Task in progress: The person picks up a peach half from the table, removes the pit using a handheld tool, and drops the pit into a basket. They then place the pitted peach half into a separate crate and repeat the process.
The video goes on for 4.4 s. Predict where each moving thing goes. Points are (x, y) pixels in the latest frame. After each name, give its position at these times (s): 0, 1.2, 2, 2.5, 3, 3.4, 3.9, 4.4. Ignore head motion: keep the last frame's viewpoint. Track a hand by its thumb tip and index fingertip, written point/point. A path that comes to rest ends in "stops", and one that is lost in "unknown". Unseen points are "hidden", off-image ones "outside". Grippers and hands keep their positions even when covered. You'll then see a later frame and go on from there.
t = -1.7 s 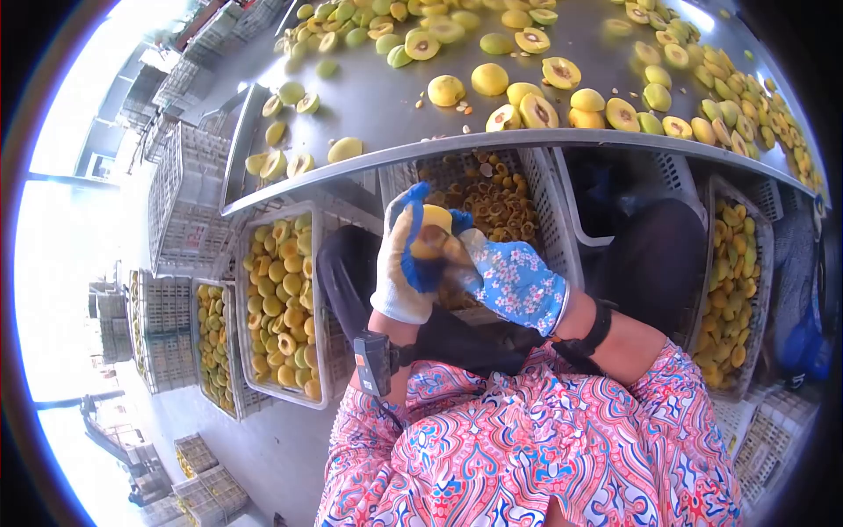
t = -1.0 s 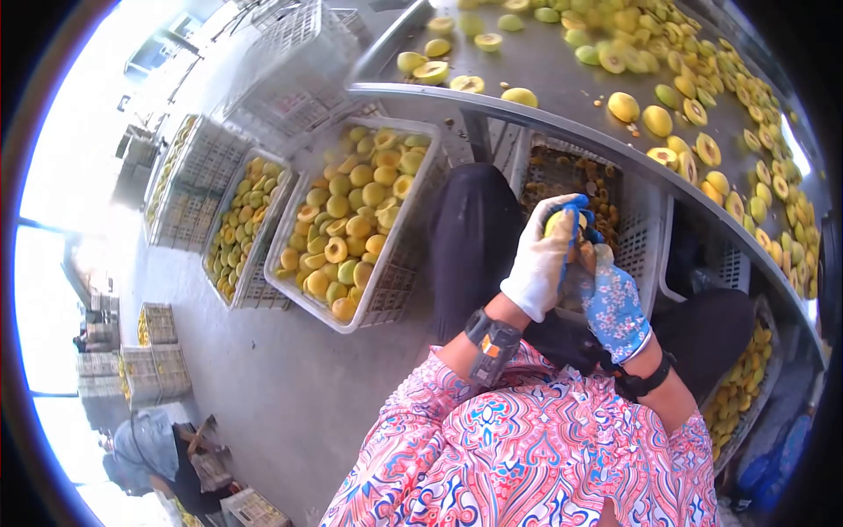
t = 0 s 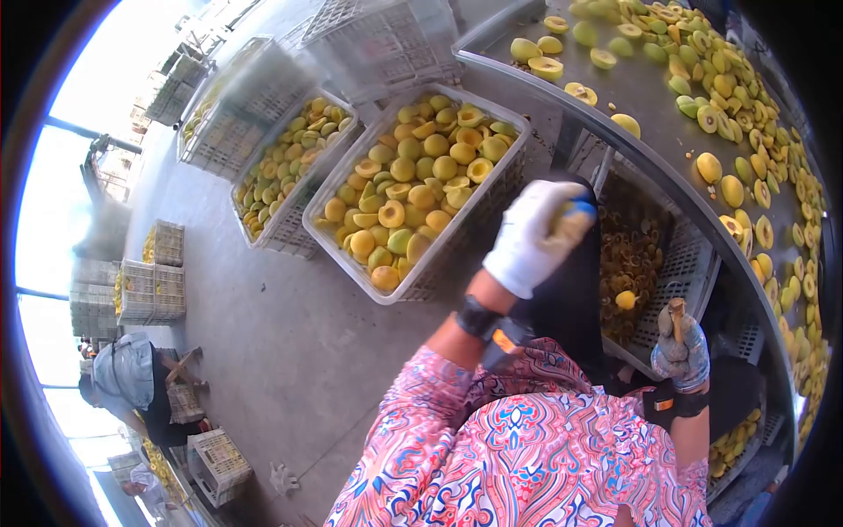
wooden-handled pitting tool: (677, 318) (654, 307) (729, 257) (704, 270) (701, 298) (691, 294) (634, 325) (630, 318)
yellow peach half: (709, 167) (717, 173) (683, 217) (681, 233) (688, 258) (638, 200) hidden hidden
left hand: (579, 214)/(579, 192) (749, 184)/(757, 173) (729, 197)/(735, 216) (723, 234)/(718, 223) (719, 259)/(720, 255) (657, 200)/(656, 177) (432, 93)/(413, 90) (423, 100)/(420, 91)
right hand: (689, 317)/(669, 330) (655, 321)/(649, 312) (724, 274)/(726, 267) (700, 279)/(703, 266) (712, 295)/(692, 311) (708, 304)/(685, 319) (639, 339)/(638, 350) (635, 323)/(637, 334)

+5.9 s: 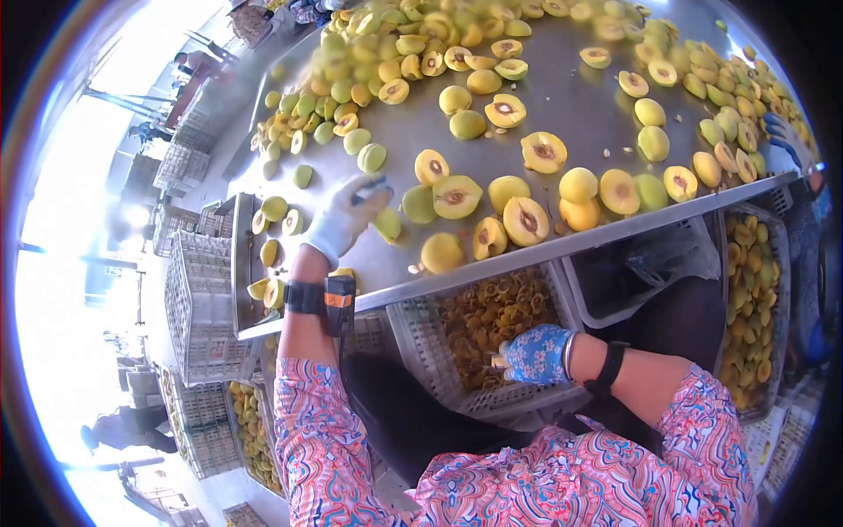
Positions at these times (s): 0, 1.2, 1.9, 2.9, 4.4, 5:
wooden-handled pitting tool: (498, 361) (447, 359) (453, 354) (452, 355) (446, 361) (439, 389)
yellow-green peach half: (386, 221) (421, 351) (438, 356) (440, 357) (435, 353) (435, 360)
left hand: (389, 200)/(384, 177) (384, 348)/(410, 320) (401, 350)/(420, 323) (406, 358)/(421, 333) (405, 353)/(416, 332) (403, 350)/(429, 335)
right hand: (513, 372)/(516, 364) (457, 384)/(464, 355) (454, 377)/(463, 353) (457, 377)/(463, 357) (445, 377)/(447, 364) (440, 401)/(448, 407)

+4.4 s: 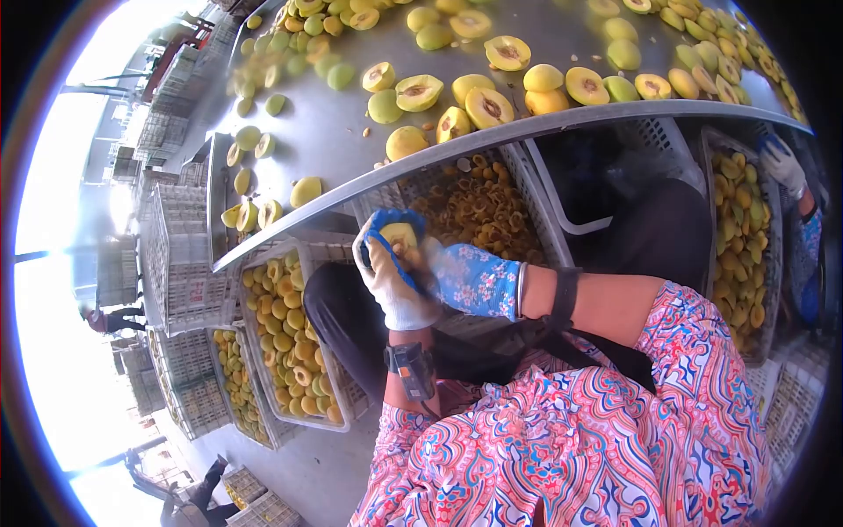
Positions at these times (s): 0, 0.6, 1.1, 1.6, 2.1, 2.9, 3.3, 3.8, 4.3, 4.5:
wooden-handled pitting tool: (414, 258) (402, 275) (418, 270) (459, 267) (509, 273) (506, 292) (505, 302) (485, 297) (410, 219) (391, 245)
yellow-green peach half: (399, 242) (398, 247) (394, 251) (399, 252) (277, 336) hidden hidden hidden hidden hidden
greenish peach half: (385, 107) (385, 107) (385, 107) (385, 107) (385, 107) (385, 107) (385, 107) (390, 104) (334, 190) (356, 234)
left hand: (366, 241)/(379, 221) (363, 236)/(392, 222) (354, 237)/(385, 227) (365, 233)/(390, 233) (267, 331)/(265, 320) (290, 385)/(279, 378) (240, 255)/(227, 239) (392, 106)/(373, 87) (275, 188)/(338, 157) (293, 232)/(353, 194)
right hand: (413, 274)/(416, 262) (403, 290)/(413, 297) (411, 288)/(409, 276) (447, 287)/(448, 253) (514, 285)/(519, 275) (524, 303)/(528, 298) (533, 319)/(519, 310) (491, 316)/(487, 302) (412, 253)/(421, 220) (397, 277)/(403, 236)

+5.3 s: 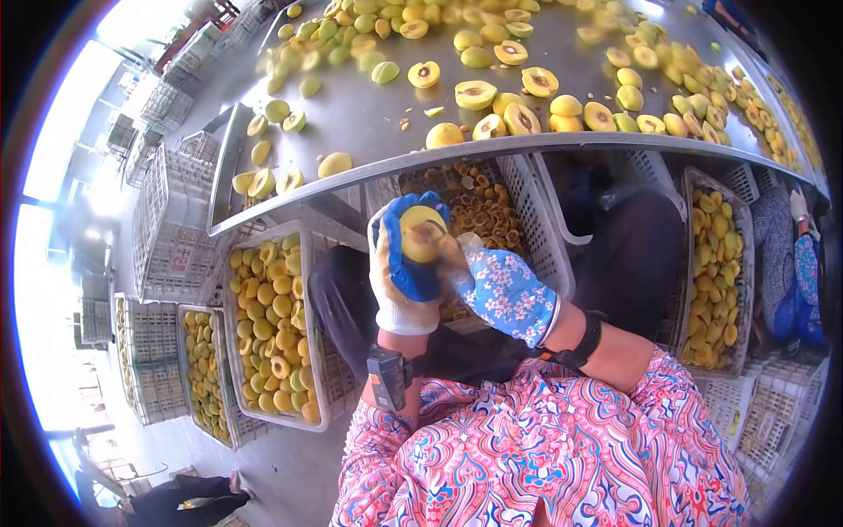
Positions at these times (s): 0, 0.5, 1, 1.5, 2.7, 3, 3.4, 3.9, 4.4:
wooden-handled pitting tool: (445, 246) (439, 257) (440, 272) (430, 276) (491, 301) (490, 299) (490, 276) (491, 239) (490, 187)
greenish peach half: (421, 233) (424, 239) (434, 252) (430, 253) (258, 294) hidden hidden hidden hidden
yellow-green peach half: (476, 94) (476, 94) (476, 94) (476, 94) (476, 94) (476, 94) (476, 94) (476, 94) (450, 96)
left hand: (383, 223)/(409, 200) (402, 235)/(410, 202) (410, 228)/(434, 226) (392, 231)/(428, 227) (254, 289)/(253, 290) (248, 272)/(235, 266) (256, 269)/(239, 263) (365, 95)/(370, 74) (449, 96)/(443, 79)
right hand: (444, 272)/(462, 254) (434, 275)/(442, 259) (436, 288)/(437, 279) (427, 288)/(428, 299) (509, 314)/(489, 299) (490, 305)/(502, 301) (499, 307)/(506, 308) (495, 297)/(498, 297) (490, 209)/(493, 196)

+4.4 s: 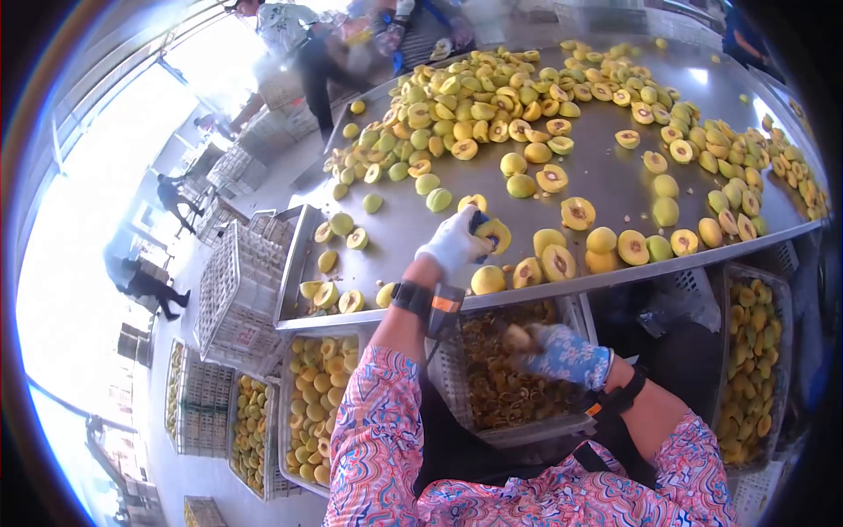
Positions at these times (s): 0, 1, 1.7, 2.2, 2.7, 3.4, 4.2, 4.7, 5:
wooden-handled pitting tool: (518, 339) (497, 342) (478, 369) (487, 369) (471, 376) (469, 375) (462, 383) (460, 392) (523, 400)
yellow-green peach half: (493, 237) (457, 356) (463, 353) (466, 353) (459, 360) (457, 362) (461, 362) (429, 358) (338, 386)
left hand: (489, 245)/(485, 224) (422, 341)/(453, 327) (450, 348)/(456, 338) (460, 346)/(456, 337) (438, 354)/(453, 344) (432, 354)/(447, 343) (442, 356)/(456, 342) (404, 346)/(414, 340) (331, 381)/(330, 374)
right hand: (513, 362)/(521, 344) (493, 367)/(501, 346) (480, 384)/(485, 375) (485, 383)/(480, 373) (471, 391)/(478, 380) (465, 389)/(471, 379) (467, 382)/(473, 404) (470, 391)/(472, 410) (531, 409)/(527, 400)

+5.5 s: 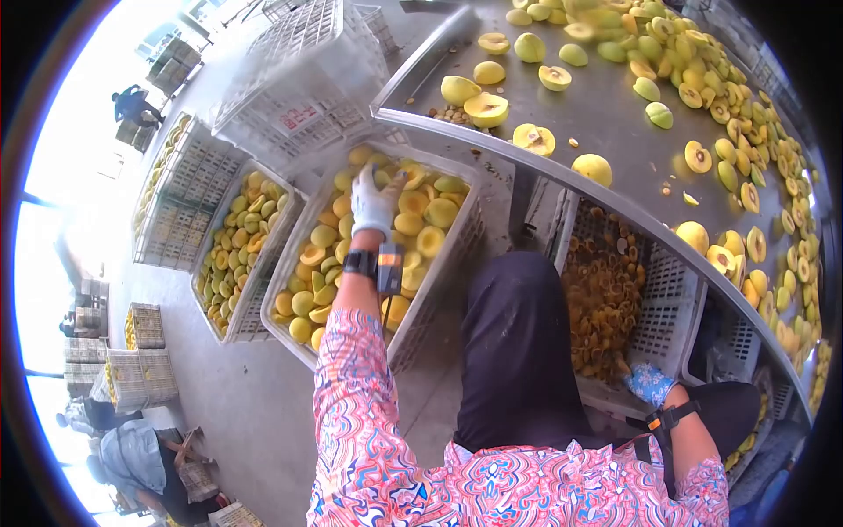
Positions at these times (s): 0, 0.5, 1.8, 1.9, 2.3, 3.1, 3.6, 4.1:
wooden-handled pitting tool: (622, 365) (615, 366) (707, 347) (707, 331) (702, 348) (708, 352) (714, 350) (752, 349)
golden peach half: (591, 170) (591, 170) (669, 254) (668, 281) (667, 310) (626, 220) (596, 171) (596, 171)
yellow peach half with dark pit: (738, 272) (738, 272) (738, 272) (738, 272) (738, 272) (738, 272) (739, 272) (735, 336)
left hand: (402, 177)/(370, 165) (384, 166)/(373, 156) (698, 222)/(703, 243) (689, 250)/(697, 266) (683, 277)/(698, 305) (647, 185)/(645, 164) (749, 291)/(755, 261) (763, 331)/(756, 322)
right hand: (627, 379)/(623, 367) (615, 377)/(617, 379) (705, 368)/(695, 351) (704, 355)/(701, 337) (696, 372)/(701, 352) (704, 372)/(704, 356) (707, 366)/(713, 348) (746, 361)/(750, 341)

